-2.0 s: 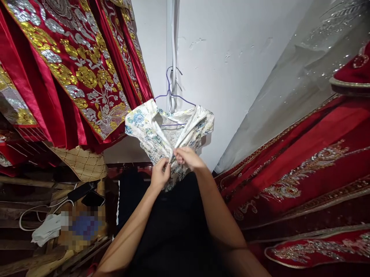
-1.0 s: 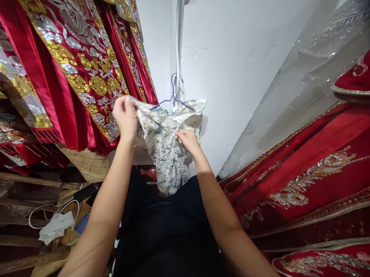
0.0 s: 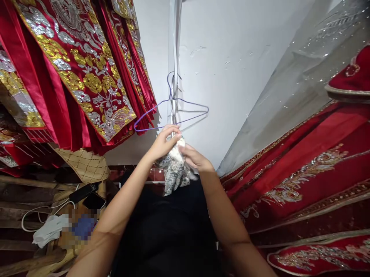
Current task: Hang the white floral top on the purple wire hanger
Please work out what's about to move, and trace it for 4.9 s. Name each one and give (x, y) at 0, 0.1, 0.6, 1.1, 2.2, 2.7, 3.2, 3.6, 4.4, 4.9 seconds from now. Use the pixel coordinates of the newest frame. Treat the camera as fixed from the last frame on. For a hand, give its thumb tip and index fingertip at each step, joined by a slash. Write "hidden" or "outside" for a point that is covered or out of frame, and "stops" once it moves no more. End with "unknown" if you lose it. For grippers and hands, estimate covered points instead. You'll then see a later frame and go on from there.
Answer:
white floral top: (175, 165) (170, 163) (166, 157) (166, 154) (174, 146) (173, 144) (173, 144) (180, 133) (140, 175) (147, 165)
purple wire hanger: (172, 110) (172, 110) (172, 110) (178, 112) (175, 107) (171, 107) (171, 107) (169, 93) (160, 120) (165, 124)
left hand: (181, 136)/(182, 138) (172, 139)/(175, 146) (140, 146)/(135, 147) (147, 128)/(145, 128) (145, 112)/(151, 110) (148, 110)/(151, 109) (153, 105)/(155, 105) (165, 78)/(163, 86) (172, 74)/(172, 102) (168, 80)/(173, 102)

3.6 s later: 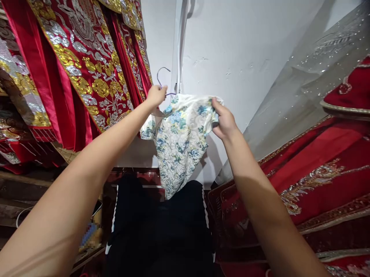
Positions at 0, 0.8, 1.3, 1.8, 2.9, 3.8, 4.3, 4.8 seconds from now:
white floral top: (180, 138) (139, 178) (146, 169) (170, 146) (167, 151) (171, 149) (173, 152) (164, 154)
purple wire hanger: (171, 100) (161, 127) (166, 130) (188, 105) (177, 117) stops
left hand: (168, 85)/(165, 93) (175, 84)/(174, 109) (170, 89)/(174, 109) (140, 105)/(140, 105) (148, 152)/(149, 150) (173, 174)/(174, 176) (180, 122)/(182, 121) (128, 134)/(133, 142)
right hand: (212, 96)/(198, 102) (170, 154)/(173, 124) (182, 146)/(179, 126) (200, 128)/(200, 118) (174, 156)/(175, 165) (182, 122)/(180, 126) (181, 123)/(178, 130) (176, 157)/(175, 163)

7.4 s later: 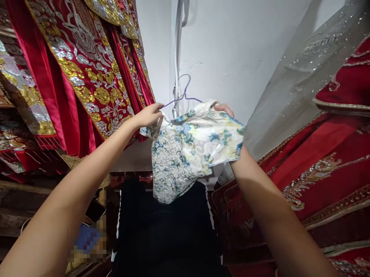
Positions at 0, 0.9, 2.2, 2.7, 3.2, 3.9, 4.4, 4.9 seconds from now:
white floral top: (185, 148) (163, 191) (170, 153) (164, 151) (173, 149) (172, 154) (167, 150) (174, 164)
purple wire hanger: (184, 106) (159, 136) (176, 120) (172, 121) stops
left hand: (162, 114)/(165, 109) (160, 116)/(158, 122) (142, 142)/(139, 138) (153, 161)/(152, 158) (168, 176)/(170, 175) (167, 137)/(164, 125) (127, 114)/(129, 119) (158, 148)/(160, 148)
right hand: (211, 109)/(204, 114) (164, 152)/(159, 125) (182, 137)/(185, 113) unknown

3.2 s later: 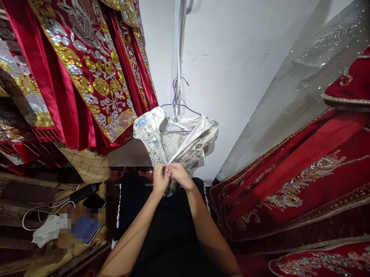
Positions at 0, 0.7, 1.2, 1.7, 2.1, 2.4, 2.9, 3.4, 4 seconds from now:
white floral top: (173, 145) (172, 150) (168, 145) (173, 160) (171, 174) (172, 161) (171, 156) (170, 160) (171, 160)
left hand: (168, 172)/(169, 170) (168, 131)/(165, 119) (126, 107)/(129, 112) (158, 142)/(160, 143) (175, 149)/(179, 149) (157, 170)/(153, 169) (145, 146)/(137, 149) (143, 138)/(141, 141) (149, 138)/(145, 140)
right hand: (166, 165)/(167, 172) (175, 114)/(174, 122) (173, 146)/(172, 154) (177, 151)/(175, 162) (171, 163)/(165, 154) (182, 134)/(178, 128) (194, 129)/(190, 127) (195, 133)/(198, 136) (196, 136)/(196, 138)

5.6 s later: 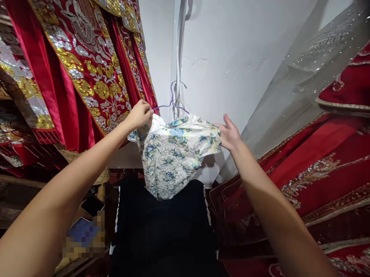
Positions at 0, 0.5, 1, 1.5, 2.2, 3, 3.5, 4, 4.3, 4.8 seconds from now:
white floral top: (172, 152) (171, 157) (146, 191) (175, 146) (166, 149) (173, 147) (172, 146) (168, 147) (170, 149) (172, 151)
purple wire hanger: (173, 112) (159, 112) (165, 134) (188, 104) (175, 115) stops
left hand: (154, 112)/(151, 116) (159, 89)/(158, 101) (166, 85)/(169, 108) (141, 114)/(144, 116) (158, 154)/(157, 152) (168, 171)/(170, 168) (167, 170)/(170, 168) (167, 173)/(169, 176) (169, 154)/(170, 149) (175, 116)/(175, 121)
right hand: (211, 120)/(202, 125) (193, 132)/(177, 133) (174, 151)/(174, 118) (192, 125)/(198, 97) (181, 149)/(178, 152) (168, 164)/(169, 172) (169, 168)/(169, 170) (182, 122)/(183, 124) (180, 116)/(181, 118) (180, 126)/(177, 129)

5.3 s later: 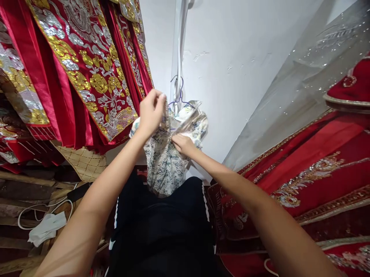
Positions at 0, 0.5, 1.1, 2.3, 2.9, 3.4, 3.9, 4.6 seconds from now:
white floral top: (169, 150) (177, 152) (179, 165) (169, 153) (177, 148) (178, 147) (179, 146) (167, 196)
purple wire hanger: (178, 107) (178, 107) (178, 107) (186, 113) (182, 109) (179, 105) (180, 106) (162, 141)
left hand: (163, 97)/(163, 102) (148, 148)/(148, 152) (186, 147)/(192, 142) (146, 125)/(140, 130) (155, 110)/(159, 110) (153, 105)/(153, 108) (161, 107)/(159, 108) (176, 119)/(164, 131)
right hand: (174, 139)/(173, 142) (191, 150)/(190, 153) (191, 145)/(173, 148) (196, 131)/(198, 133) (209, 125)/(215, 114) (210, 118)/(194, 129) unknown

